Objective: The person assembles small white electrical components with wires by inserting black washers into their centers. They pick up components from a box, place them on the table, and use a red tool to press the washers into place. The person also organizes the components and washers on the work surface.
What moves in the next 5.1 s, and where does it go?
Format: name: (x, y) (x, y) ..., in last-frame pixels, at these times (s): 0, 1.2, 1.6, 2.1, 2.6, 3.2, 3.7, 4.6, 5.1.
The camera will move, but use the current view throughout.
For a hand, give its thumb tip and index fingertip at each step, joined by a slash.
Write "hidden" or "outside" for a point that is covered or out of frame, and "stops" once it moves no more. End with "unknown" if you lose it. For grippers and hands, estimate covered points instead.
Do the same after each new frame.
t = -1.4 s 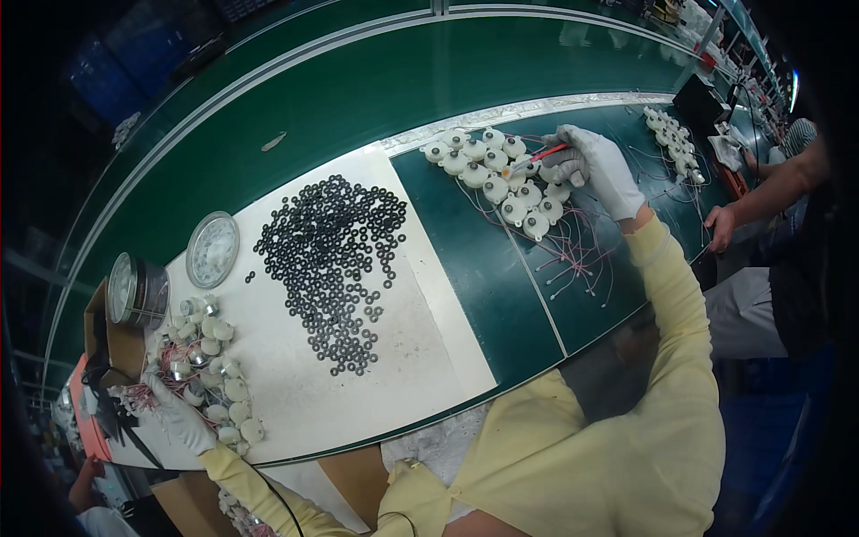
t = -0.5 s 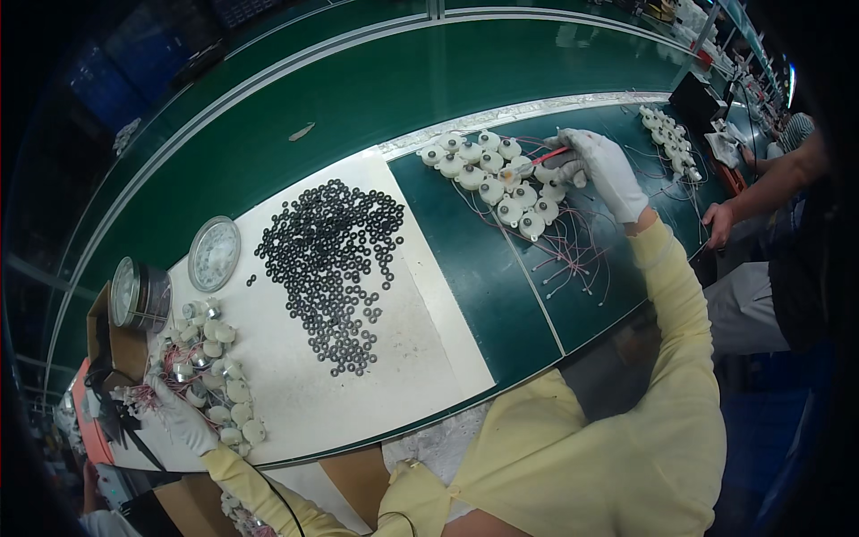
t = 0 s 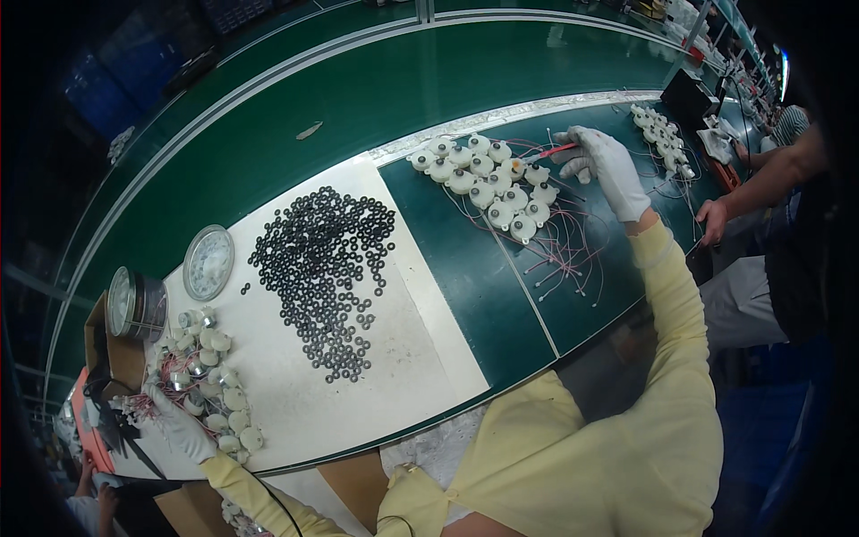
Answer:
small red-handled brush: (545, 153) (545, 162) (564, 159) (562, 165) (562, 160) (570, 178) (576, 185) (538, 190) (538, 196)
right hand: (580, 128)/(559, 137) (586, 158)/(562, 155) (605, 157)/(583, 151) (599, 160)/(581, 155) (600, 154)/(579, 150) (612, 171)/(591, 167) (620, 177)/(599, 172) (584, 196)/(557, 189) (583, 212)/(562, 211)

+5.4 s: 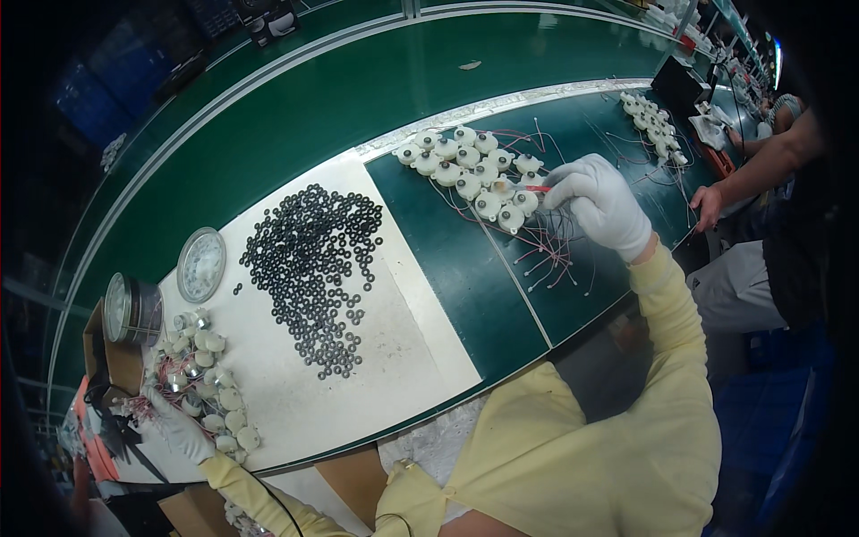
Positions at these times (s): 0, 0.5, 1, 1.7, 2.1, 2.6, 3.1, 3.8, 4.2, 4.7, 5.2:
small red-handled brush: (532, 188) (535, 185) (536, 186) (521, 198) (520, 199) (535, 213) (556, 204) (554, 197) (551, 199) (549, 196) (554, 184)
right hand: (578, 197)/(559, 201) (581, 190)/(562, 194) (583, 191)/(561, 195) (573, 193)/(547, 201) (570, 195)/(544, 201) (589, 217)/(565, 220) (609, 215)/(583, 209) (598, 197)/(579, 185) (593, 198)/(573, 187) (590, 198)/(570, 185) (595, 181)/(573, 163)

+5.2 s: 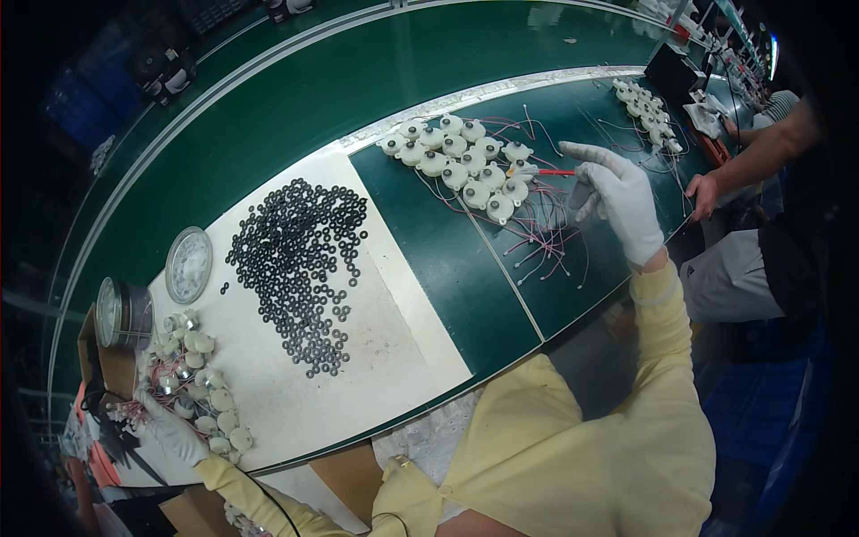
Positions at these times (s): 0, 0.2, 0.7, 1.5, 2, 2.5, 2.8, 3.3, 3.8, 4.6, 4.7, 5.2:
small red-handled brush: (544, 172) (543, 175) (540, 183) (545, 198) (550, 195) (566, 188) (551, 167) (548, 157) (214, 239) (202, 305) stops
left hand: (147, 399)/(134, 391) (147, 398)/(136, 391) (146, 396)/(137, 391) (151, 406)/(132, 390) (147, 399)/(135, 391) (150, 403)/(133, 392) (147, 396)/(136, 392) (152, 397)/(134, 389) (163, 387)/(139, 382) (137, 346)/(127, 335) (137, 368)/(122, 352) (307, 510)/(312, 501)
right hand: (586, 169)/(564, 150) (583, 165)/(557, 145) (576, 176)/(550, 160) (582, 209)/(558, 194) (594, 208)/(565, 189) (603, 203)/(580, 180) (586, 173)/(566, 155) (589, 168)/(568, 147) (288, 223)/(237, 232) (311, 322)/(256, 281) (373, 334)/(321, 289) (464, 342)/(448, 297)

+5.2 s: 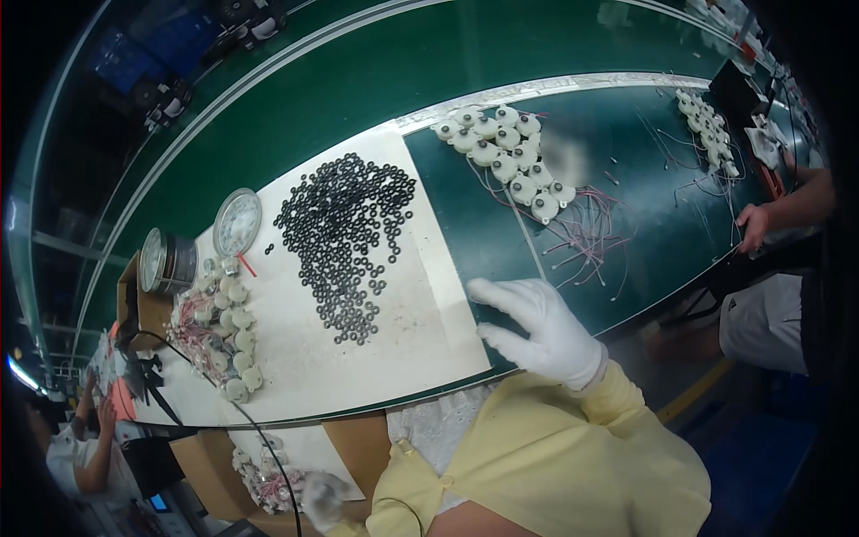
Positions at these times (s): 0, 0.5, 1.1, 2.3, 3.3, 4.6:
batch of white wired components with washers: (511, 157) (511, 157) (515, 155) (515, 157) (671, 145) (676, 160)
left hand: (310, 468)/(317, 460) (384, 262)/(363, 149) (457, 184)/(428, 118) (464, 185)/(438, 121) (633, 153)/(617, 105) (415, 333)/(380, 287)
right hand: (489, 332)/(480, 286) (476, 345)/(468, 287) (462, 322)/(473, 258) (458, 320)/(466, 263) (646, 214)/(649, 184) (353, 168)/(323, 162)

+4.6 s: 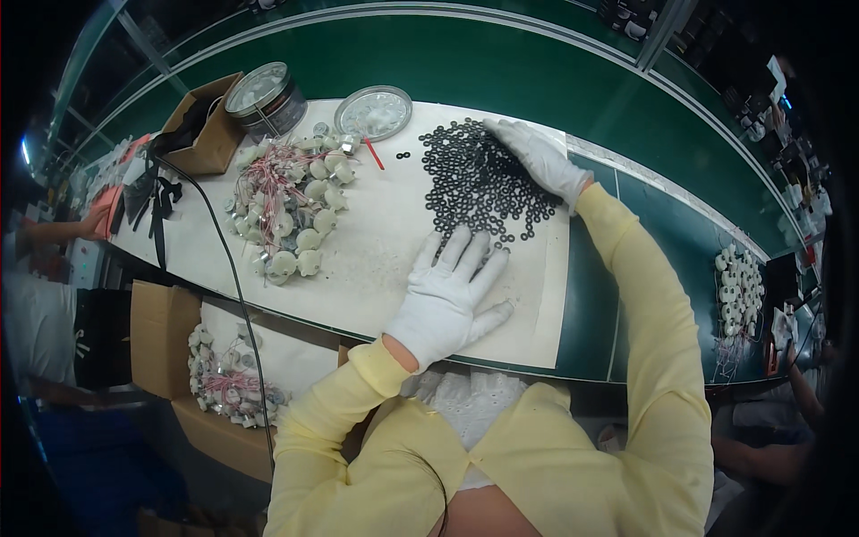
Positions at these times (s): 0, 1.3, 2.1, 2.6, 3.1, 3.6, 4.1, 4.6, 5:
pile of black washers: (483, 181) (491, 222) (484, 215) (475, 199) (468, 199) (474, 202) (471, 194) (459, 182) (452, 181)
left hand: (507, 308)/(500, 253) (504, 190)/(489, 141) (466, 211)/(455, 167) (474, 233)/(468, 200) (466, 233)/(460, 198) (469, 244)/(465, 207) (495, 268)/(474, 213) (502, 263)/(477, 210) (507, 275)/(483, 222)
right hand: (511, 145)/(490, 121) (493, 166)/(480, 134) (493, 192)/(493, 157) (494, 207)/(494, 172) (496, 208)/(497, 173) (494, 220)/(495, 181) (517, 216)/(526, 167) (490, 198)/(497, 152) (479, 199)/(479, 159)

